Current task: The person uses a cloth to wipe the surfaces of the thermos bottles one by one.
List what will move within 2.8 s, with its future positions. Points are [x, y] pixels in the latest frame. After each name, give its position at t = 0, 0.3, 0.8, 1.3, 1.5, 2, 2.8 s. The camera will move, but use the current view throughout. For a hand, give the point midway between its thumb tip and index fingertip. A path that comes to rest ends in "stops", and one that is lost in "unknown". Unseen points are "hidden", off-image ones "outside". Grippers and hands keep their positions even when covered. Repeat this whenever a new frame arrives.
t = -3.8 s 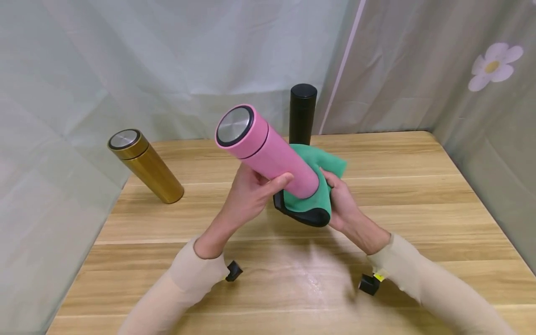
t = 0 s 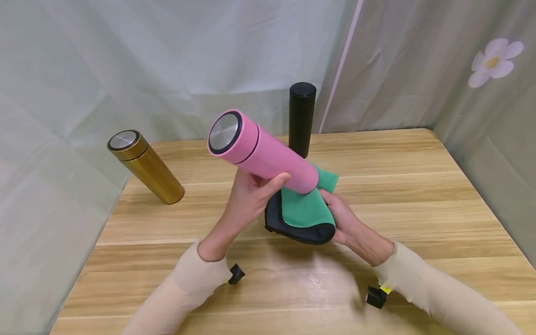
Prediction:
pink thermos bottle: [265, 154] [268, 152] [263, 147] [252, 137] [250, 133] [253, 127] [257, 127]
green cloth with black trim: [302, 208] [302, 215] [311, 223] [334, 218] [342, 216] [353, 215] [365, 213]
left hand: [275, 160] [275, 156] [268, 148] [253, 135] [250, 131] [249, 126] [251, 126]
right hand: [299, 194] [300, 203] [306, 214] [329, 209] [337, 207] [347, 204] [360, 201]

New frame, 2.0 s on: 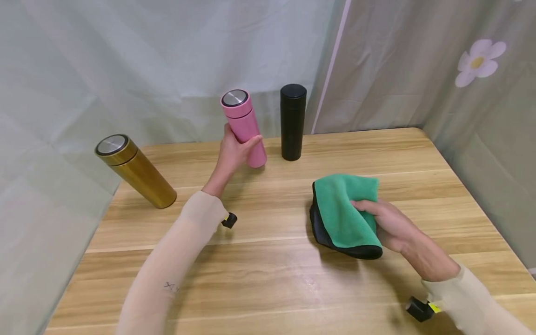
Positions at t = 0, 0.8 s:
green cloth with black trim: [345, 215] [357, 212]
right hand: [340, 204] [352, 201]

